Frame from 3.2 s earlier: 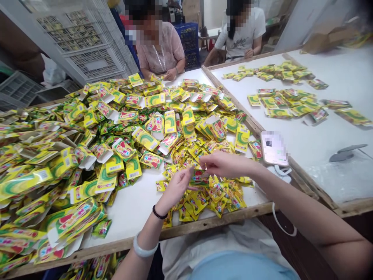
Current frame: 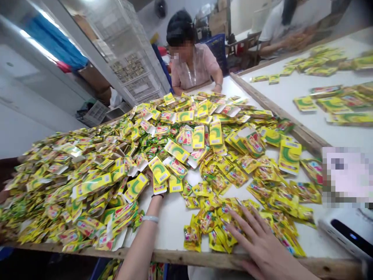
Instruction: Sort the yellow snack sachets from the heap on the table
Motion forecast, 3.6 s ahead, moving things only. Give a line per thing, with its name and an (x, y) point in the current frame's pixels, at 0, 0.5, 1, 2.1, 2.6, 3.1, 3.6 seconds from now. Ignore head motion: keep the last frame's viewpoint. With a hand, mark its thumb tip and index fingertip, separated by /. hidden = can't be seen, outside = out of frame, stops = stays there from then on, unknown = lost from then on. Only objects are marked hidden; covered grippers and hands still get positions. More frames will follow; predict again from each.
green and yellow snack sachets: hidden hidden hidden hidden hidden (250, 185) (291, 221)
right hand: (244, 250)/(230, 224) (177, 179)/(172, 157) (178, 224)/(166, 199) (215, 184)/(209, 176) (246, 172)/(244, 153) (262, 188)/(255, 184) (308, 220)/(303, 220)

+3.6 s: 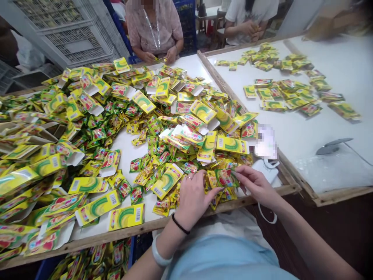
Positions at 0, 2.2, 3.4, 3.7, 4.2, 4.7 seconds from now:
green and yellow snack sachets: (226, 178) (206, 159) hidden hidden hidden hidden
small yellow carton: hidden (184, 175) (286, 116) stops
green and yellow snack sachets: hidden hidden hidden (198, 177) (196, 169) (208, 167)
left hand: (218, 188)/(211, 175) (193, 195)/(191, 184) (196, 171)/(192, 165) (191, 170)/(191, 169) (192, 175)/(196, 171) (205, 170)/(210, 164)
right hand: (235, 175)/(233, 176) (206, 176)/(203, 158) (258, 156)/(265, 140) (199, 180)/(204, 181) (203, 173)/(206, 167) (213, 167)/(210, 162)

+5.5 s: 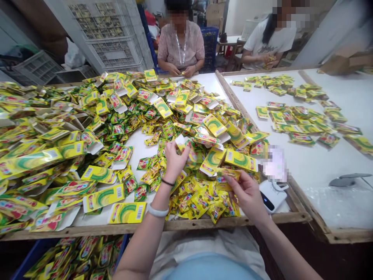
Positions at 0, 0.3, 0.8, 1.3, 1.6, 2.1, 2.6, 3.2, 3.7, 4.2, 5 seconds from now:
pink smartphone: (275, 163) (275, 163) (275, 163) (275, 163) (275, 163) (275, 163) (275, 163) (280, 164) (292, 164) stops
green and yellow snack sachets: (228, 177) (238, 168) (217, 196) (216, 209) hidden hidden hidden hidden hidden hidden hidden
small yellow carton: (185, 148) (201, 185) (203, 202) (208, 216) (281, 143) hidden hidden hidden hidden hidden hidden
green and yellow snack sachets: hidden hidden hidden hidden hidden (176, 175) (188, 177) (190, 180) (192, 184) (203, 180) (227, 184)
left hand: (187, 147)/(182, 145) (212, 197)/(206, 176) (215, 221)/(212, 187) (225, 234)/(218, 191) (210, 209)/(207, 187) (176, 180)/(177, 173) (192, 176)/(189, 167) (196, 181)/(191, 171) (197, 184)/(192, 173) (194, 181)/(198, 172) (184, 181)/(175, 165)
right hand: (227, 179)/(228, 177) (234, 172)/(236, 166) (228, 205)/(217, 192) (220, 224)/(214, 224) (277, 168)/(303, 152) (184, 157)/(191, 154) (200, 181)/(200, 181) (272, 165)/(319, 156) (282, 169)/(323, 162) (202, 185)/(204, 182) (225, 185)/(224, 185)

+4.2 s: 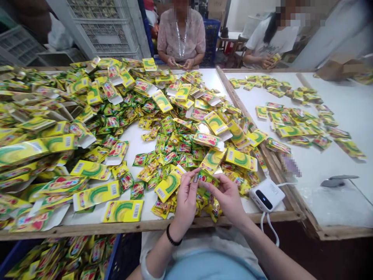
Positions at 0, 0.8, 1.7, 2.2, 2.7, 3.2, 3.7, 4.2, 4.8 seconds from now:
green and yellow snack sachets: (206, 180) (229, 184) (206, 193) (203, 212) hidden hidden hidden hidden hidden
small yellow carton: (170, 184) (176, 178) (192, 211) (194, 220) (275, 124) hidden hidden hidden hidden
green and yellow snack sachets: hidden hidden hidden hidden hidden (180, 177) (222, 166) (250, 168) (214, 180)
small yellow carton: (209, 141) (209, 141) (209, 141) (209, 141) (209, 141) (209, 141) (209, 141) (209, 147) (198, 186)
left hand: (196, 180)/(200, 171) (184, 179)/(175, 162) (209, 218)/(210, 209) (210, 236)/(211, 196) (160, 187)/(165, 171) (173, 183)/(178, 181) (220, 168)/(219, 166) (208, 155)/(207, 143) (211, 200)/(205, 171)
right hand: (205, 185)/(206, 181) (228, 185)/(226, 185) (211, 199)/(208, 193) (215, 223)/(204, 227) (233, 170)/(228, 156) (195, 178)/(194, 180) (222, 173)/(225, 161) (245, 173)/(247, 166) (225, 185)/(216, 180)

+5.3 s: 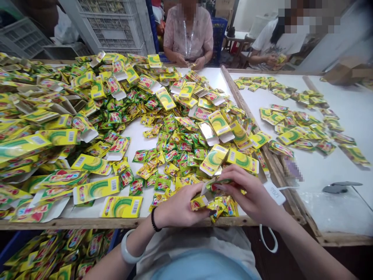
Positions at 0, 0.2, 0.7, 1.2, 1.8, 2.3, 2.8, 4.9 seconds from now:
small yellow carton: (200, 201) (201, 202) (209, 213) hidden hidden hidden hidden hidden
green and yellow snack sachets: hidden hidden hidden hidden (199, 179) (249, 177) (253, 168) hidden
small yellow carton: (213, 160) (213, 160) (213, 160) (213, 160) (213, 160) (217, 160) (205, 178) (279, 142)
left hand: (214, 213)/(214, 197) (213, 217)/(217, 203) (227, 242)/(224, 199) (187, 169)/(187, 159) (194, 181)/(191, 185) (210, 157)/(231, 160) (218, 192)/(219, 181) (197, 175)/(197, 167)
right hand: (223, 190)/(216, 188) (219, 207)/(207, 202) (225, 220)/(215, 218) (205, 193)/(212, 184) (204, 180)/(210, 174) (246, 181)/(244, 175) (248, 174)/(248, 166) (278, 175)/(290, 165)

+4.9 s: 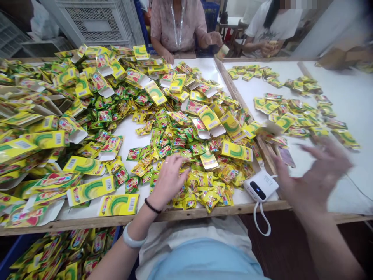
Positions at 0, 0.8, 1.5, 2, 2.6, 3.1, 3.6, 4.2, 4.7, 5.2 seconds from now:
small yellow carton: (270, 130) (258, 126) stops
green and yellow snack sachets: hidden (194, 176) (244, 170) (221, 163) (204, 179) hidden hidden hidden hidden hidden
small yellow carton: (209, 160) (209, 160) (211, 148) (188, 163) (193, 185) (258, 148) hidden hidden hidden hidden
green and yellow snack sachets: hidden hidden hidden hidden hidden hidden hidden (200, 160) (245, 177) hidden
small yellow carton: (237, 152) (237, 152) (237, 152) (237, 152) (237, 152) (237, 152) (237, 152) (237, 152) (245, 150) (221, 166)
left hand: (191, 169)/(190, 160) (192, 171)/(196, 176) (208, 155)/(217, 144) (201, 167)/(204, 163) (208, 196)/(211, 177) (208, 177)/(208, 155) (180, 154)/(184, 147) (198, 161)/(199, 161) (246, 164)/(246, 138) (237, 185)/(227, 180)
right hand: (269, 162)/(281, 152) (203, 179)/(205, 183) (245, 171)/(243, 171) (220, 165)/(218, 161) (212, 186)/(204, 182) (269, 157)/(263, 155) (227, 177)/(224, 164) (209, 159)/(208, 158) (245, 180)/(244, 176) unknown

